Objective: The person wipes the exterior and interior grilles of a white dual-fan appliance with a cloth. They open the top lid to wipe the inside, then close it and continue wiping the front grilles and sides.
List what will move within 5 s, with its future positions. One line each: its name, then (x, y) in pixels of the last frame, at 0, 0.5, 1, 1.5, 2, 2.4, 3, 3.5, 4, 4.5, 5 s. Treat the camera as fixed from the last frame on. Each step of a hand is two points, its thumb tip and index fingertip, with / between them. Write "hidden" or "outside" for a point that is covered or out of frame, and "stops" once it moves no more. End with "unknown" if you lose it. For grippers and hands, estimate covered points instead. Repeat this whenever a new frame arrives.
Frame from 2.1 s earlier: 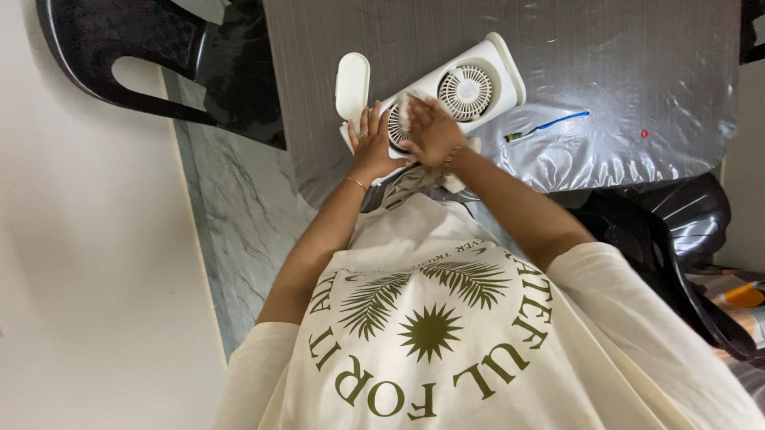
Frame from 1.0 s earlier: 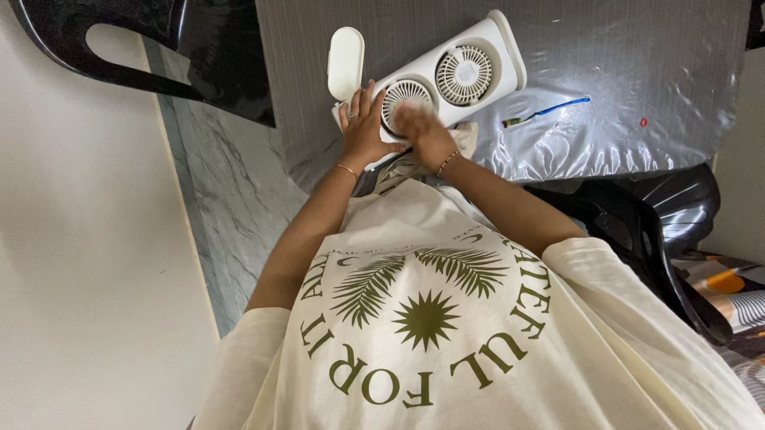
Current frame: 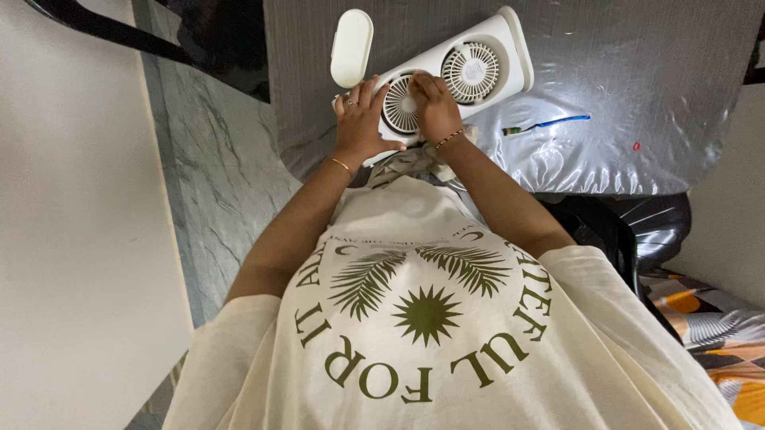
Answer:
off-white cloth: (430, 153) (452, 136) (454, 137) (448, 139) (454, 144) (434, 159) (448, 136) (453, 132) (457, 136) (450, 135) (458, 135)
left hand: (404, 153)/(385, 87) (388, 168)/(357, 98) (389, 166)/(360, 91) (388, 165)/(361, 91) (390, 166)/(357, 90) (392, 167)/(355, 97) (396, 161)/(383, 102) stops
right hand: (416, 102)/(409, 82) (402, 110)/(398, 92) (405, 118)/(392, 109) (390, 137)/(372, 111) (416, 116)/(408, 107) (417, 120)/(406, 107) (402, 123)/(394, 110) (401, 129)/(395, 116) (417, 138)/(407, 122) (426, 141)/(415, 125) (427, 124)/(425, 115)

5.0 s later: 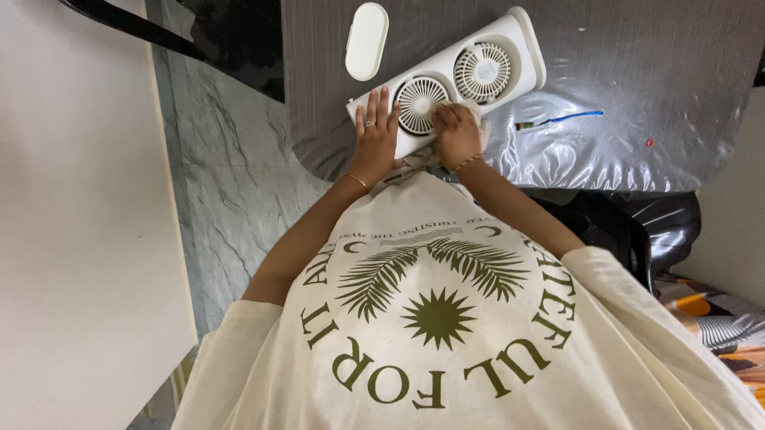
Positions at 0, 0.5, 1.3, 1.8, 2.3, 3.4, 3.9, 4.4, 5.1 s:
white dual-fan appliance: (446, 88) (448, 90) (448, 92) (449, 94) (448, 89) (447, 91) (454, 89) (446, 97) (422, 111)
off-white cloth: (466, 134) (465, 134) (462, 139) (451, 153) (451, 153) (460, 147) (461, 144) (462, 156) (478, 150)
left hand: (404, 163)/(395, 103) (405, 164)/(396, 103) (407, 164)/(394, 106) (404, 163)/(392, 101) (400, 158)/(390, 96) (401, 154)/(381, 95) (400, 165)/(380, 88) (391, 167)/(387, 90) (446, 154)/(431, 77)
right hand: (435, 122)/(433, 113) (425, 123)/(418, 110) (412, 118)/(405, 101) (422, 107)/(416, 90) (432, 106)/(428, 95) (426, 148)/(426, 139) (402, 94)/(401, 93) (479, 131)/(477, 125) (478, 95)/(475, 85)

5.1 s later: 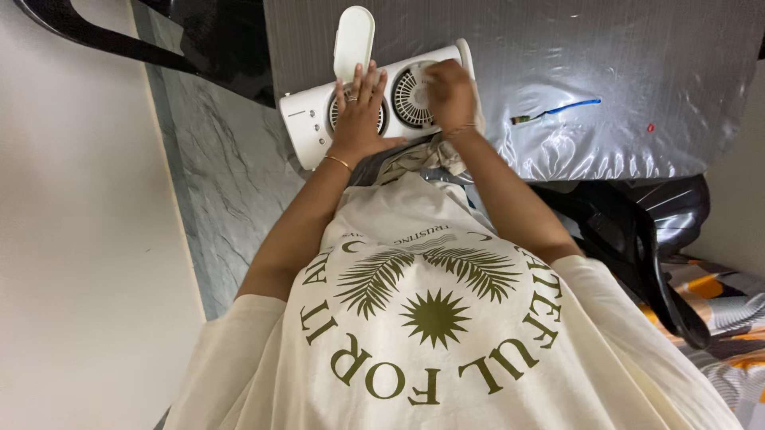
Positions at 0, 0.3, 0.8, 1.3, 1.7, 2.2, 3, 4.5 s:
right hand: (435, 84)/(430, 74) (405, 115)/(391, 99) (404, 109)/(396, 97) (429, 131)/(424, 130) (407, 110)/(398, 92) (416, 138)/(399, 108) (406, 101)/(402, 72) (405, 92)/(396, 76)

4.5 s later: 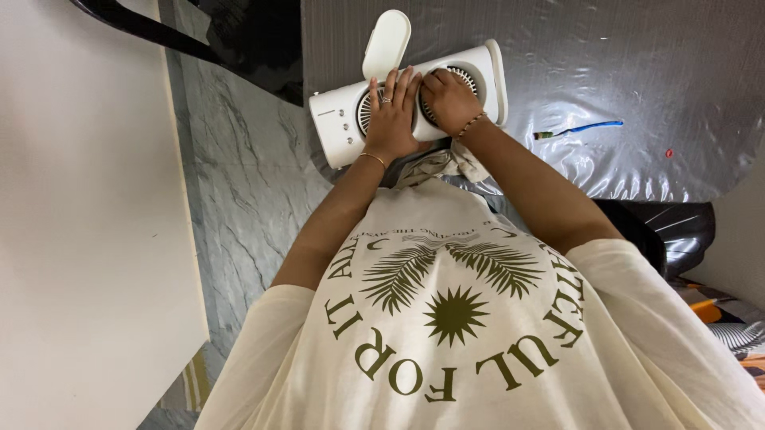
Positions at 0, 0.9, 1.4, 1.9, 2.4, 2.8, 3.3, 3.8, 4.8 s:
left hand: (434, 142)/(415, 72) (434, 143)/(417, 71) (433, 144)/(421, 72) (431, 145)/(421, 75) (430, 148)/(421, 74) (430, 148)/(420, 76) (426, 149)/(442, 89) stops
right hand: (436, 100)/(428, 84) (438, 92)/(435, 80) (442, 96)/(443, 83) (450, 116)/(440, 95) (444, 120)/(438, 102) (447, 129)/(434, 113) (444, 127)/(438, 121) (453, 132)/(437, 123) (473, 103)/(475, 93)

